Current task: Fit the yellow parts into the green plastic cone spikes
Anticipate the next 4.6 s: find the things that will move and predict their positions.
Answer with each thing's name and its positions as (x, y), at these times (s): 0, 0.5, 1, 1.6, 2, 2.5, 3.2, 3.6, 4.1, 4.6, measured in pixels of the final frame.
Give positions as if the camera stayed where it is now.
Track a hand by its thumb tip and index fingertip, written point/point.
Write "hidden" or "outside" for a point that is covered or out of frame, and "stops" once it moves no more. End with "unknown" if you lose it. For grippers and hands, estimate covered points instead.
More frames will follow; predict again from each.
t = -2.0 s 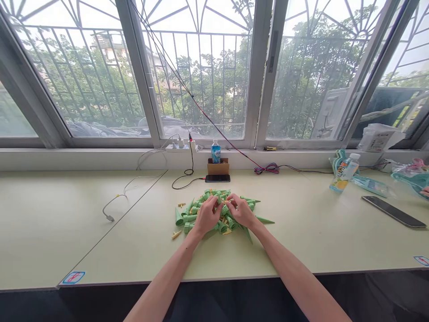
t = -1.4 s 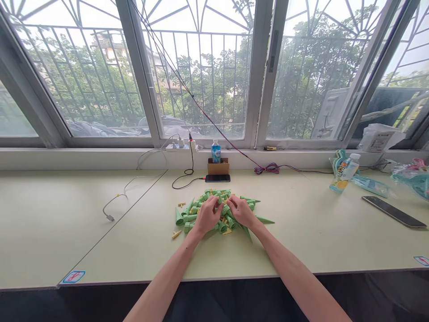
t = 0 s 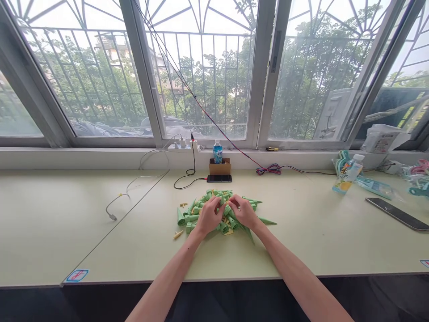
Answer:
left hand: (224, 204)/(220, 211) (224, 205)/(218, 211) (224, 205)/(218, 211) (226, 207)/(221, 210) (228, 209)/(227, 209) (227, 206)/(229, 205) (226, 206)/(229, 207) stops

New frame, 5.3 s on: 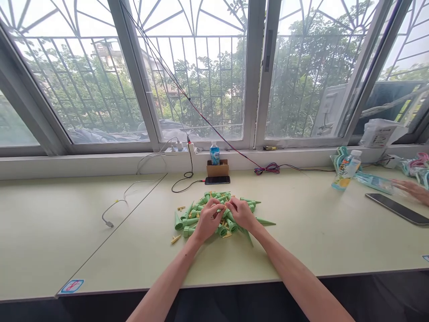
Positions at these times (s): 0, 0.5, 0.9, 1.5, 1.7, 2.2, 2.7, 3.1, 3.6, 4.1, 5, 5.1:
green plastic cone spike: (218, 211) (217, 210) (217, 209) (218, 210) (218, 210) (214, 207) (209, 203) (208, 202) (205, 201) (169, 201) (173, 212) (174, 211)
small yellow valve part: (225, 206) (224, 204) (224, 205) (225, 206) (224, 205) (220, 202) (215, 201) (215, 201) hidden hidden hidden hidden
left hand: (224, 209)/(227, 210) (223, 208)/(226, 209) (223, 208)/(225, 209) (223, 209)/(226, 210) (224, 209)/(226, 210) (220, 204)/(222, 204) (217, 200)/(218, 203) (219, 201)/(217, 200) (216, 199)/(214, 202) (175, 204)/(174, 206) (181, 231)/(185, 220) (182, 232)/(186, 221)

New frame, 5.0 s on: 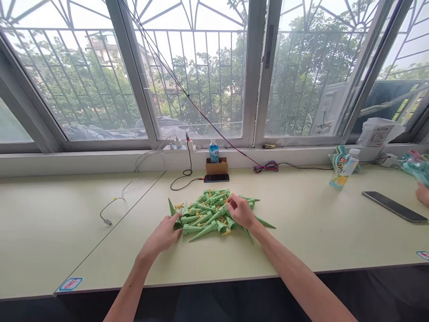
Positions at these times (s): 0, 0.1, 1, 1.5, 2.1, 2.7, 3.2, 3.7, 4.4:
green plastic cone spike: hidden hidden hidden (205, 210) (207, 193) (208, 193) (209, 194) (209, 194) (213, 195)
small yellow valve part: hidden hidden hidden hidden hidden (220, 213) (221, 210) (223, 208) (224, 204)
left hand: (180, 228)/(183, 218) (181, 229)/(185, 218) (183, 221)/(182, 214) (212, 208)/(211, 206) (213, 192)/(212, 200) (212, 192)/(214, 201) (212, 193)/(215, 201) (211, 193)/(214, 200) (217, 196)/(215, 205)
right hand: (228, 204)/(228, 206) (226, 207)/(225, 205) (224, 214)/(218, 209) (224, 204)/(222, 199) (224, 208)/(222, 208) (222, 217)/(220, 218) (223, 213)/(221, 214) (225, 206)/(223, 209) (227, 202)/(226, 207)

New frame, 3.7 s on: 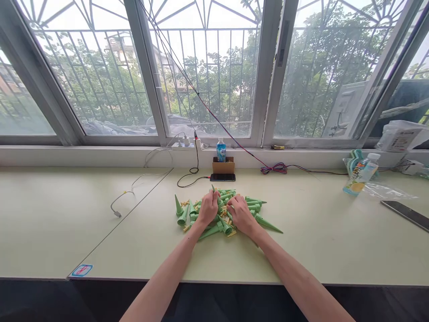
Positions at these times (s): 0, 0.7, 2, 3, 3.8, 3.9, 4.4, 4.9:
green plastic cone spike: (214, 192) (218, 194) (221, 200) stops
left hand: (217, 191)/(219, 199) (222, 195)/(220, 204) (229, 202)/(225, 204) stops
right hand: (229, 205)/(227, 209) (232, 202)/(230, 207) (233, 201)/(232, 209) (230, 204)/(231, 209) (231, 202)/(235, 213) (231, 201)/(235, 213) (230, 202)/(231, 210) (230, 202)/(235, 213)

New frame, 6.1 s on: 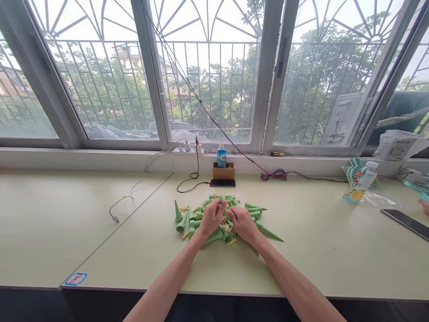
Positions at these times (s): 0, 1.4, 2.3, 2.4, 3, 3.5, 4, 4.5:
right hand: (228, 210)/(235, 220) (233, 207)/(236, 220) (230, 212)/(228, 214) (230, 212)/(229, 217) (231, 210)/(234, 221) (231, 208)/(233, 220) (228, 211)/(228, 215) (230, 208)/(236, 220)

